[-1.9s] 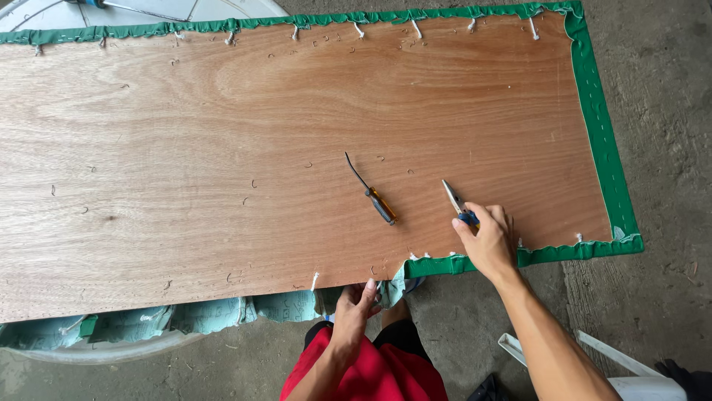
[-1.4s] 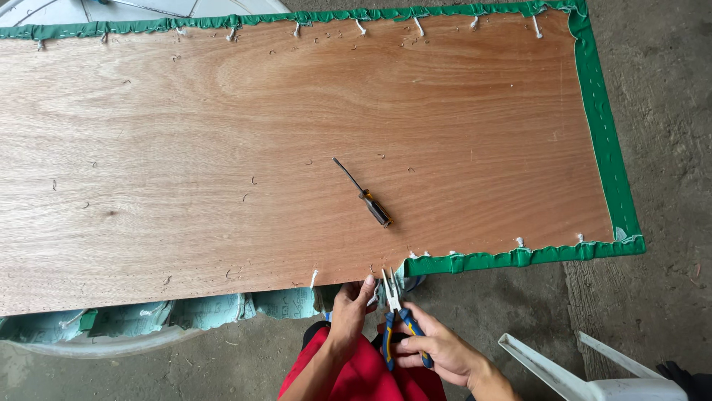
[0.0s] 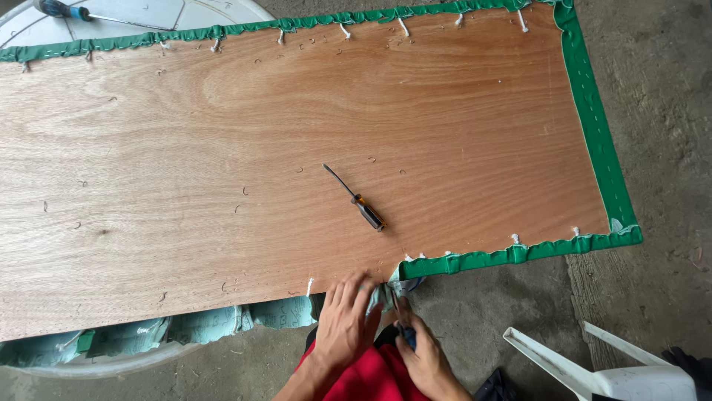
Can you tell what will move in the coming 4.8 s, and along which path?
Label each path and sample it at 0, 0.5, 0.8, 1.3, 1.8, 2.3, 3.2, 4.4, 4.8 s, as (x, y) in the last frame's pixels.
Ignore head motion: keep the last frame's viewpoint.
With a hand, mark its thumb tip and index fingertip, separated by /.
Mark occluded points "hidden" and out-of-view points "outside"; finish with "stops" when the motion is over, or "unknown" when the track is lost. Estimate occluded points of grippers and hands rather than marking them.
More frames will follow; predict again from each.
blue and yellow needle-nose pliers: (402, 321) (458, 259) (421, 185) (436, 195) stops
bent screwdriver with black and orange handle: (357, 200) (357, 200) (357, 200) (390, 201) (440, 314) (429, 299) (418, 298) (471, 304) (469, 294)
left hand: (379, 305)/(370, 282) (397, 341)/(389, 323) (388, 287)/(378, 272) (377, 277)/(386, 257) (392, 288)/(397, 272) (390, 288)/(394, 271) (389, 287)/(393, 268) (397, 306)/(399, 282) (390, 276)/(411, 278)
right hand: (400, 337)/(403, 316) (447, 269)/(464, 246) (407, 204)/(419, 175) (389, 205)/(388, 198) (432, 325)/(429, 298) (423, 322)/(421, 295) (407, 321)/(414, 288) (451, 320)/(451, 296) (448, 312)/(447, 290)

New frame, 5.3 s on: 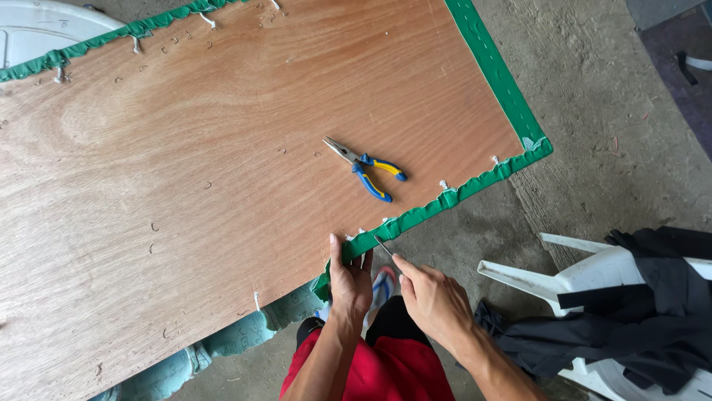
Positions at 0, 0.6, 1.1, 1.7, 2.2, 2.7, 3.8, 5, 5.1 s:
bent screwdriver with black and orange handle: (394, 257) (400, 260) (407, 262) (390, 269) (382, 258) (372, 252) (396, 241) (378, 235) (380, 238)
left hand: (331, 238)/(344, 237) (335, 246)/(343, 241) (337, 245)/(345, 240) (334, 245)/(343, 240) (327, 236)/(341, 230) (327, 234)/(346, 232) (352, 266)/(337, 266) (355, 249)/(345, 253) (355, 250)/(347, 254)
right hand: (402, 276)/(397, 255) (407, 277)/(400, 257) (410, 289)/(404, 262) (394, 289)/(390, 261) (390, 281)/(384, 251) (380, 261)/(378, 246) (390, 250)/(394, 225) (375, 239)/(378, 237) (377, 242)/(380, 238)

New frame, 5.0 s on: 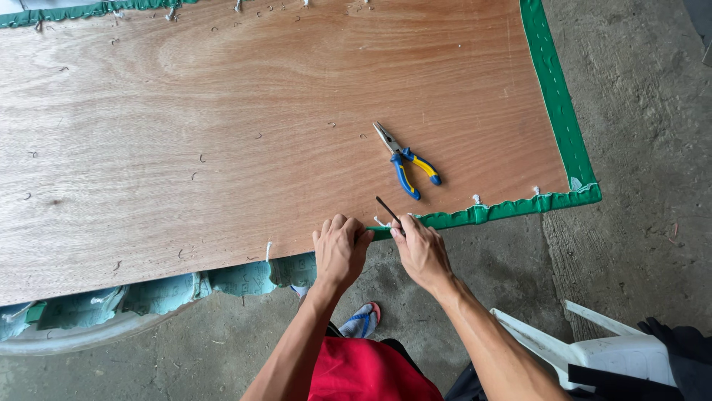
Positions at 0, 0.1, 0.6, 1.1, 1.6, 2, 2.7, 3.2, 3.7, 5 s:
blue and yellow needle-nose pliers: (400, 156) (400, 156) (400, 156) (400, 156) (400, 156) (400, 156) (401, 162) (409, 261) (406, 268) (403, 279)
bent screwdriver with black and orange handle: (398, 223) (400, 226) (390, 228) (394, 232) (429, 249) (436, 265) (456, 172) stops
left hand: (372, 233)/(362, 234) (372, 233)/(363, 235) (376, 235)/(360, 237) (379, 245)/(368, 248) (394, 259)/(383, 241) (389, 235)/(385, 231) (404, 300)/(399, 274) (380, 257)/(368, 240) (375, 238)/(366, 238) (373, 258)/(372, 252)
right hand: (394, 228)/(398, 229) (395, 231)/(399, 230) (382, 234)/(387, 224) (387, 235)/(387, 229) (419, 269)/(427, 238) (431, 272)/(437, 251) (398, 187)/(418, 148) (413, 283)/(397, 267) (419, 290)/(395, 272) (399, 307)/(387, 279)

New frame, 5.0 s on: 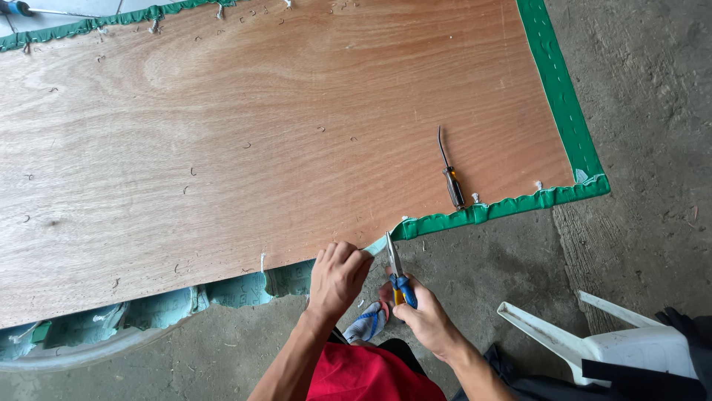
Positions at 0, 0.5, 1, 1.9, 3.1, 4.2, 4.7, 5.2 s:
blue and yellow needle-nose pliers: (399, 281) (379, 271) (396, 271) (326, 149) stops
bent screwdriver with black and orange handle: (449, 172) (449, 172) (449, 172) (449, 172) (419, 245) (410, 251) (407, 273) (401, 272)
left hand: (367, 261)/(365, 255) (358, 293)/(364, 263) (363, 281)/(364, 264) (405, 249)/(396, 238) (383, 223)/(398, 228) (381, 225)/(391, 230) (380, 225)/(397, 231) (387, 229)/(402, 232)
right hand: (396, 310)/(383, 281) (388, 295)/(364, 281) (384, 288)/(387, 256) (427, 184)/(435, 155) (421, 270)/(424, 243) (404, 277)/(413, 253) (402, 276)/(412, 264) (401, 284)/(408, 260)

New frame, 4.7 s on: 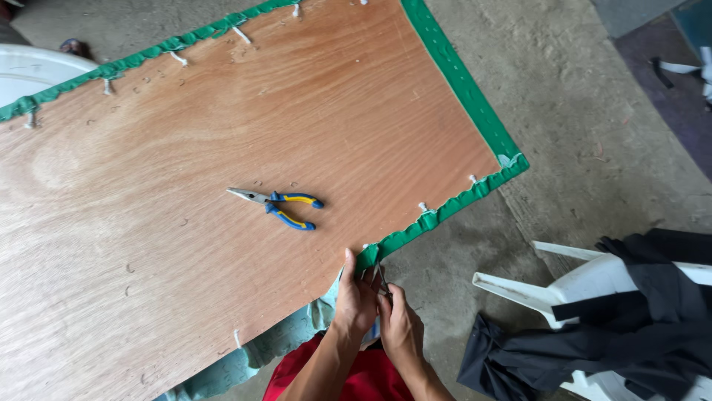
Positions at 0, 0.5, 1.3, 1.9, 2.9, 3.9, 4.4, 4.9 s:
bent screwdriver with black and orange handle: (386, 290) (379, 293) (383, 268) (375, 272) (399, 256) (395, 255) (399, 254) (393, 243)
right hand: (382, 295)/(388, 280) (383, 306)/(382, 279) (390, 290)/(386, 269) (379, 298)/(383, 274) (407, 282)/(403, 255) (398, 284)/(396, 255) (406, 281)/(403, 256) (392, 272)/(396, 242)

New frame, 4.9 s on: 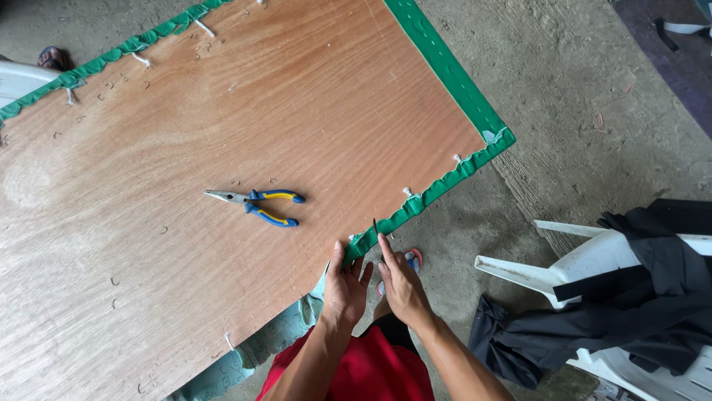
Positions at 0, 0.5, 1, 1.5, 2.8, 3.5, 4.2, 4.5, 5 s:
bent screwdriver with black and orange handle: (379, 237) (396, 250) (397, 246) (396, 248) (411, 236) (405, 233) (413, 235) (410, 238) (424, 229)
right hand: (380, 267)/(383, 236) (402, 275)/(398, 249) (411, 273)/(402, 244) (401, 276)/(399, 248) (418, 256)/(415, 236) (409, 248)/(409, 234) (415, 259)/(414, 238) (411, 261)/(413, 238) (423, 257)/(429, 230)

